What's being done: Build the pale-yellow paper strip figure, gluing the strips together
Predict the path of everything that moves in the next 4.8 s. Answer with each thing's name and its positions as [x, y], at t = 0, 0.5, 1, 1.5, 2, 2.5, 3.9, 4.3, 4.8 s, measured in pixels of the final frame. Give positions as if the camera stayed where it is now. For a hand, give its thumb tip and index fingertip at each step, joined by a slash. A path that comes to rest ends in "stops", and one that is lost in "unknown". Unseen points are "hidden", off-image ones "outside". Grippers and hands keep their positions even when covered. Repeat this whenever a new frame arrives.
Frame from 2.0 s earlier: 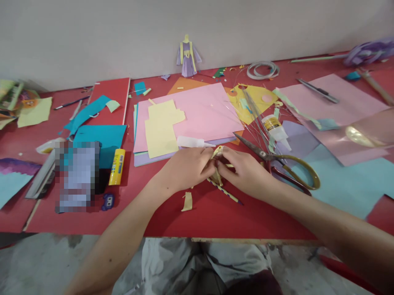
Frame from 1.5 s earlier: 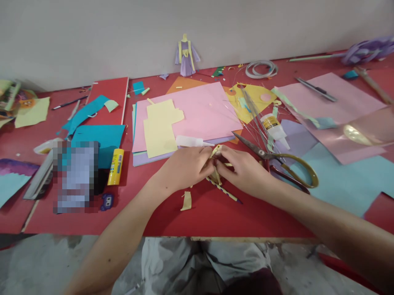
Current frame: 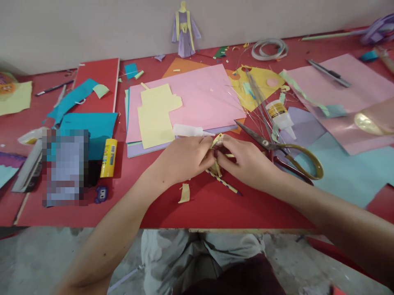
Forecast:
pale-yellow paper strip figure: [216, 145] [217, 145] [217, 144] [217, 145] [219, 143] [216, 147] [214, 145] [222, 136] [223, 136]
left hand: [211, 151]/[206, 152] [211, 151]/[207, 151] [211, 152]/[207, 151] [211, 152]/[206, 150] [214, 147]/[206, 154] [216, 141]/[204, 152] [213, 127]/[210, 150] [225, 143]/[210, 154] [224, 140]/[209, 155]
right hand: [218, 154]/[215, 154] [217, 154]/[215, 154] [217, 154]/[215, 154] [218, 155]/[215, 156] [221, 149]/[218, 150] [220, 143]/[219, 143] [215, 145]/[220, 159] [225, 136]/[224, 147] [224, 140]/[222, 148]

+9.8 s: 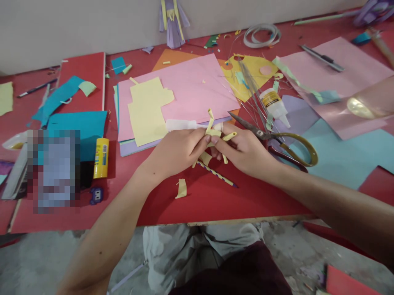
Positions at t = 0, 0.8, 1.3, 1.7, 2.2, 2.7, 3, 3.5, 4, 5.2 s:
pale-yellow paper strip figure: [213, 134] [212, 135] [213, 135] [213, 135] [213, 136] [214, 138] [211, 139] [217, 136] [221, 134] [219, 146]
left hand: [208, 138]/[200, 148] [208, 138]/[202, 145] [207, 139]/[202, 144] [207, 140]/[201, 143] [207, 141]/[200, 143] [206, 141]/[197, 144] [206, 141]/[198, 145] [213, 139]/[204, 152] [224, 130]/[206, 155] [220, 138]/[212, 159]
right hand: [210, 140]/[214, 145] [208, 142]/[214, 147] [210, 141]/[214, 148] [210, 141]/[213, 148] [211, 143]/[216, 149] [211, 146]/[215, 149] [209, 144]/[215, 149] [215, 135]/[218, 147] [235, 122]/[229, 154] [232, 152]/[227, 160]

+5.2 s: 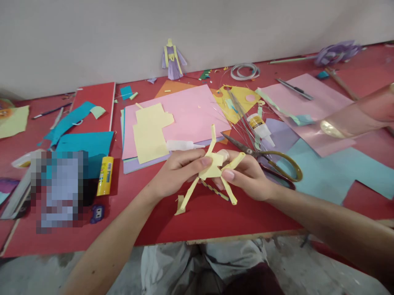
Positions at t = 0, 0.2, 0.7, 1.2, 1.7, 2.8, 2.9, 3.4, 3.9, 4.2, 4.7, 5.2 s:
pale-yellow paper strip figure: [212, 166] [213, 164] [209, 160] [212, 173] [206, 163] [204, 166] [204, 166] [203, 168] [205, 169] [200, 172] [198, 175] [205, 194]
left hand: [212, 159]/[207, 177] [209, 159]/[197, 176] [207, 159]/[198, 172] [200, 160]/[207, 161] [209, 160]/[193, 173] [203, 165]/[191, 174] [203, 163]/[193, 174] [203, 167]/[190, 175] [204, 166]/[189, 174] [202, 163]/[186, 170] [201, 167]/[183, 174] [212, 191]/[192, 190]
right hand: [222, 173]/[219, 178] [210, 172]/[218, 178] [211, 167]/[212, 171] [216, 175]/[216, 167] [211, 158]/[211, 164] [206, 161]/[204, 166] [206, 161]/[204, 165] [205, 164]/[203, 170] [207, 159]/[205, 162] [217, 140]/[208, 152] [220, 137]/[206, 146] [189, 155]/[189, 145]

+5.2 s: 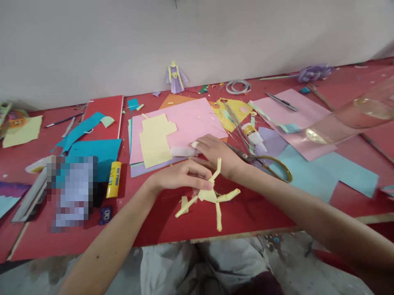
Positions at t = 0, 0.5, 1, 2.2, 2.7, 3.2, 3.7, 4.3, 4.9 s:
pale-yellow paper strip figure: [208, 193] [201, 176] [200, 168] [197, 167] stops
white glue bottle with yellow label: [184, 151] [211, 118] [220, 131] [217, 148] [218, 147] [215, 147] [217, 149] [216, 150] [215, 153]
left hand: [214, 189]/[196, 189] [202, 170]/[196, 180] [197, 158]/[195, 169] [194, 155]/[190, 168] [192, 154]/[193, 169] [194, 156]/[194, 169] [192, 154]/[194, 167] stops
right hand: [192, 159]/[192, 151] [215, 129]/[213, 132] [220, 132]/[215, 133] [212, 152]/[214, 143] [216, 150]/[215, 146] [213, 151]/[213, 147] [215, 152]/[216, 144] [214, 153]/[215, 144] [212, 156]/[213, 145]

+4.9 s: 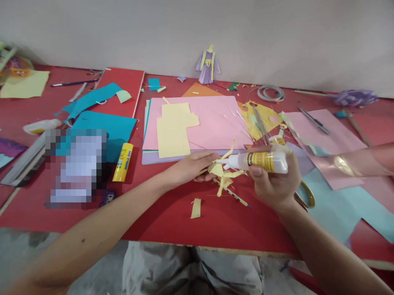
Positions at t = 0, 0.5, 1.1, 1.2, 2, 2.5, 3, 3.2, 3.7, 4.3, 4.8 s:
white glue bottle with yellow label: [260, 161] [261, 160] [260, 162] [261, 161] [276, 153] [287, 147] [286, 147] [286, 148] [277, 151] [267, 160] [263, 159]
left hand: [221, 156]/[219, 168] [221, 155]/[218, 169] [221, 159]/[218, 170] [221, 157]/[217, 169] [222, 157]/[215, 172] [219, 161]/[218, 172] [225, 168]/[219, 174] [228, 169]/[221, 175] [224, 160]/[217, 170] stops

